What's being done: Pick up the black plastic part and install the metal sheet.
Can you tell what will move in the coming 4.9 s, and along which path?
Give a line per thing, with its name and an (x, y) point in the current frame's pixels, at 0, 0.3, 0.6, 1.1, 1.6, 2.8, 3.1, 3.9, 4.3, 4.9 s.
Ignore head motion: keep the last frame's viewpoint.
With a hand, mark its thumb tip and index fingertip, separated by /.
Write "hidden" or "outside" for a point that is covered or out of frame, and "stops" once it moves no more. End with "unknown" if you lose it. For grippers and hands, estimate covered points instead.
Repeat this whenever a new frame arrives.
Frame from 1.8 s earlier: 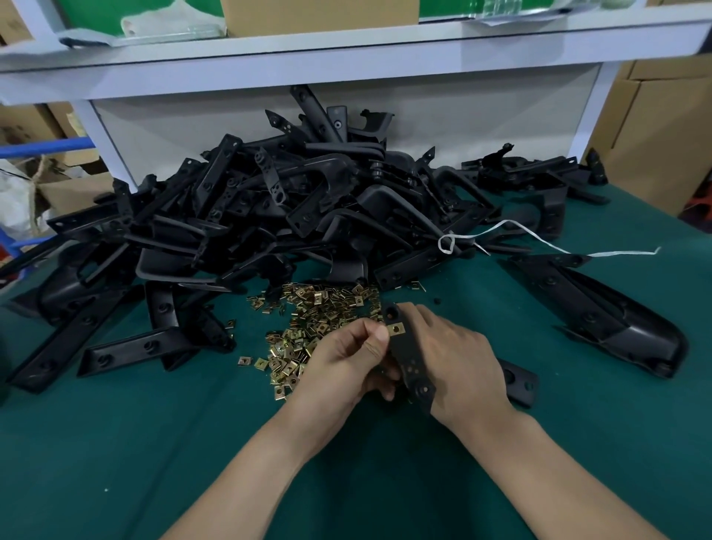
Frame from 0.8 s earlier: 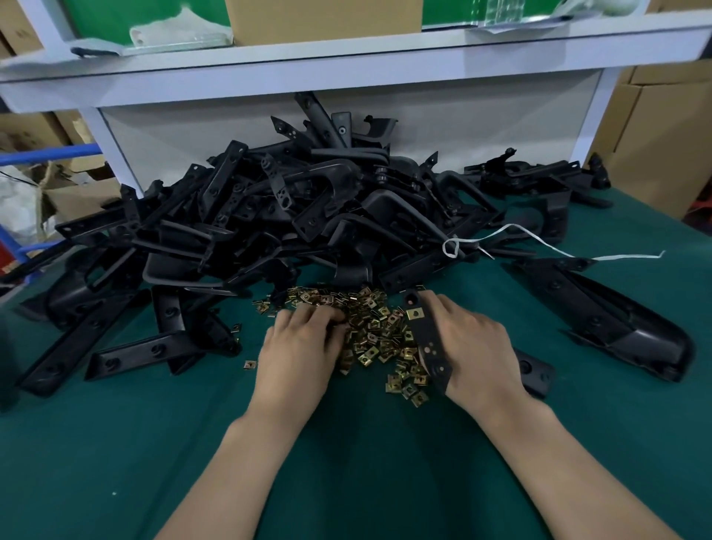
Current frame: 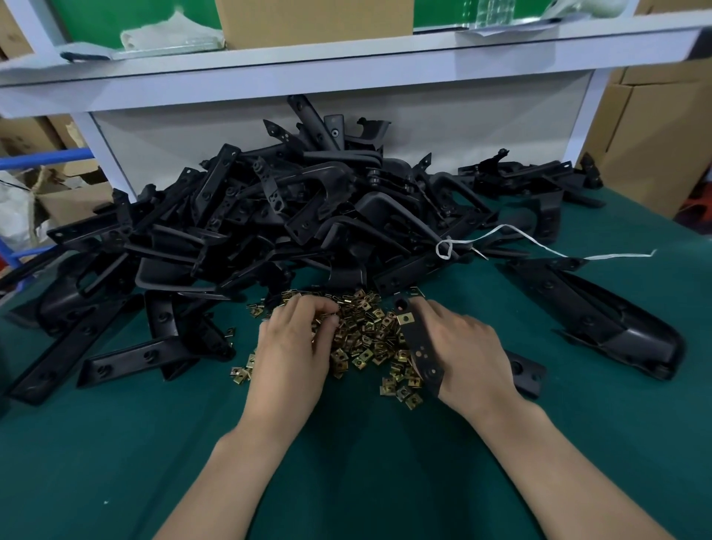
brass metal clip: hidden (363, 324) (368, 325) (385, 323) (391, 327) (410, 353) (411, 350) (416, 352) stops
left hand: (332, 318)/(335, 310) (365, 328)/(378, 320) (365, 328)/(384, 314) (378, 329)/(395, 311) (381, 331)/(400, 320) (407, 361)/(416, 340) (408, 362)/(416, 342) (406, 354)/(422, 357) stops
right hand: (411, 342)/(409, 320) (415, 350)/(413, 320) (410, 353)/(413, 315) (416, 352)/(416, 311) (418, 348)/(414, 309) (411, 347)/(412, 305) (412, 347)/(414, 307) (401, 347)/(406, 308) (404, 350)/(406, 309) (411, 359)/(409, 314)

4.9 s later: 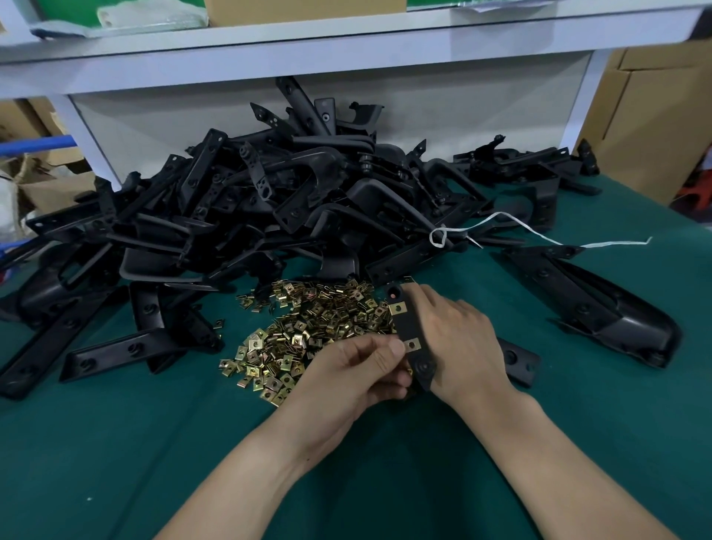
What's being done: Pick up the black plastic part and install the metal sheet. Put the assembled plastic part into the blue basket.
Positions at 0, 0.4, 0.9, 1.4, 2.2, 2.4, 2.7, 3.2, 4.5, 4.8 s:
black plastic bracket: (413, 335) (415, 333) (415, 332) (415, 332) (409, 350) (421, 356) (541, 383) outside hidden hidden
brass metal clip: (397, 307) (401, 304) (401, 303) (400, 304) (395, 324) (407, 328) (538, 347) outside hidden hidden
brass metal clip: (412, 344) (413, 342) (413, 342) (413, 341) (410, 362) (420, 371) (532, 402) outside hidden hidden
left hand: (398, 347)/(414, 351) (402, 342)/(415, 357) (394, 335)/(416, 352) (386, 332)/(414, 344) (374, 337)/(399, 344) (377, 347)/(400, 328) (514, 403)/(576, 401) outside outside (442, 390)/(438, 343)
right hand: (404, 350)/(401, 304) (404, 338)/(404, 296) (400, 341)/(405, 297) (402, 345)/(403, 297) (401, 365)/(394, 311) (407, 370)/(403, 305) (524, 402)/(544, 321) outside outside (494, 388)/(489, 338)

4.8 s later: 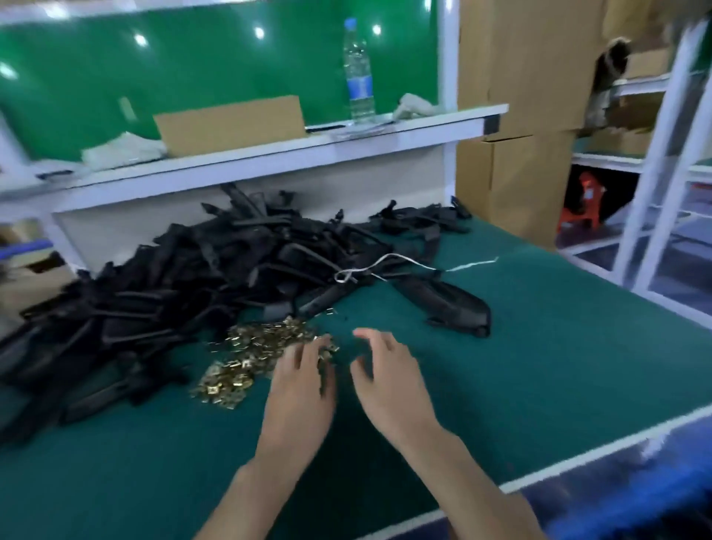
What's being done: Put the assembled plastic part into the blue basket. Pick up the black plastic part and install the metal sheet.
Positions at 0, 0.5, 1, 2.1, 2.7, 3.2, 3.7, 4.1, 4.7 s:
black plastic bracket: (120, 390) (114, 376) (245, 306) (279, 308) (316, 327) (326, 335) stops
left hand: (328, 366)/(325, 338) (187, 362)/(160, 363) (212, 347)/(233, 330) (222, 328)/(236, 332) (292, 348)/(295, 363) (253, 364)/(233, 350) (236, 361)/(234, 356) (239, 337)/(249, 331) (274, 344)/(276, 329)
right hand: (355, 356)/(353, 328) (271, 354)/(283, 327) (297, 299)/(287, 291) (338, 283)/(321, 284) (333, 278)/(322, 287) (337, 286)/(338, 304) stops

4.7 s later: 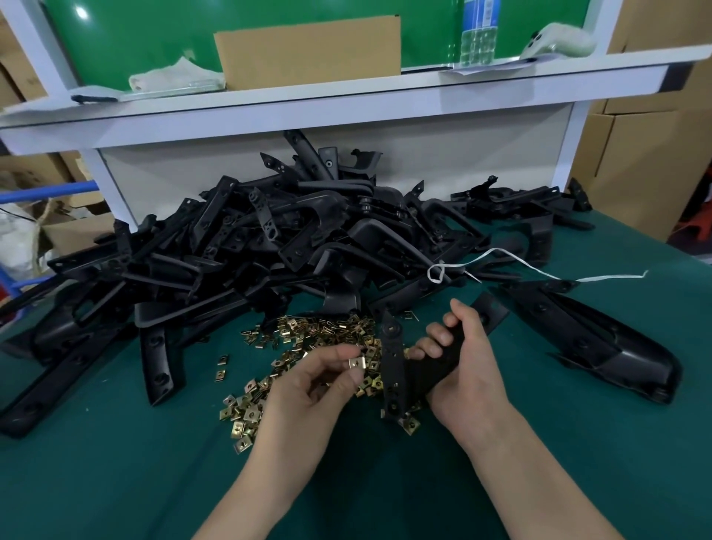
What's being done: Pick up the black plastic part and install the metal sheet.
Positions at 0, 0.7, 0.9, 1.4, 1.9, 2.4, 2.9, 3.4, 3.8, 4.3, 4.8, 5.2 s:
black plastic bracket: (426, 367) (425, 370) (424, 371) (420, 377) (421, 376) (419, 378) (416, 381) (420, 377) (420, 382) (420, 381) (419, 380) (423, 374)
brass metal clip: (357, 363) (346, 356) (352, 359) (366, 366) (363, 366) (364, 369) (367, 372) (376, 367) (377, 370) (380, 370) (380, 359) (382, 356)
left hand: (360, 373)/(364, 350) (334, 354)/(358, 362) (340, 354)/(361, 369) (354, 364)/(371, 385) (353, 362)/(371, 384) (355, 364)/(370, 391) (352, 362)/(372, 390) (366, 365)/(397, 371) (367, 370)/(396, 378) (367, 369)/(394, 379) (325, 364)/(301, 340) (331, 382)/(320, 363)
right hand: (448, 295)/(450, 322) (446, 294)/(449, 322) (442, 294)/(447, 322) (430, 296)/(435, 325) (431, 297)/(435, 326) (425, 297)/(428, 327) (425, 302)/(427, 339) (429, 297)/(425, 323) (427, 299)/(424, 326) (424, 298)/(421, 327) (430, 299)/(429, 327) (432, 296)/(433, 324)

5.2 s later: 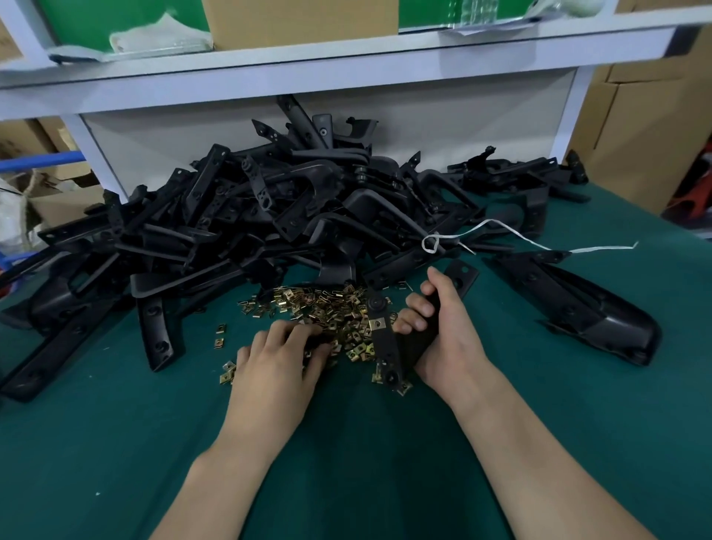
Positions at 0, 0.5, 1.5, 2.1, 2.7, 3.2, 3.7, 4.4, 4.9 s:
brass metal clip: (377, 324) (376, 323) (381, 316) (381, 313) (381, 312) (379, 310) (380, 312) (383, 310) (384, 307)
brass metal clip: hidden hidden (349, 320) (353, 330) (349, 318) (357, 328) (352, 329) (343, 322) (370, 335)
left hand: (327, 349)/(316, 332) (318, 344)/(317, 336) (347, 329)/(361, 303) (353, 330)/(366, 336) (344, 327)/(354, 308) (362, 338)/(355, 320) (341, 322)/(354, 336) (333, 321)/(346, 329) (362, 341)/(369, 331)

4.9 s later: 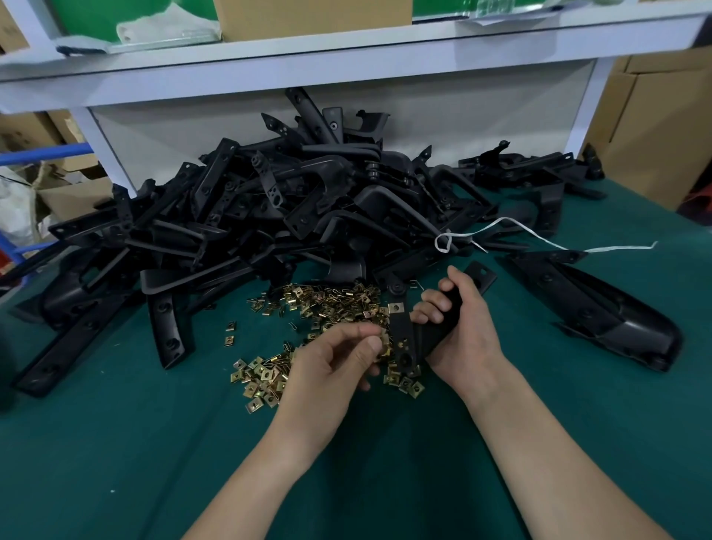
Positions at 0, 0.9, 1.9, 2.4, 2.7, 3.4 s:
brass metal clip: (383, 337) (392, 345) stops

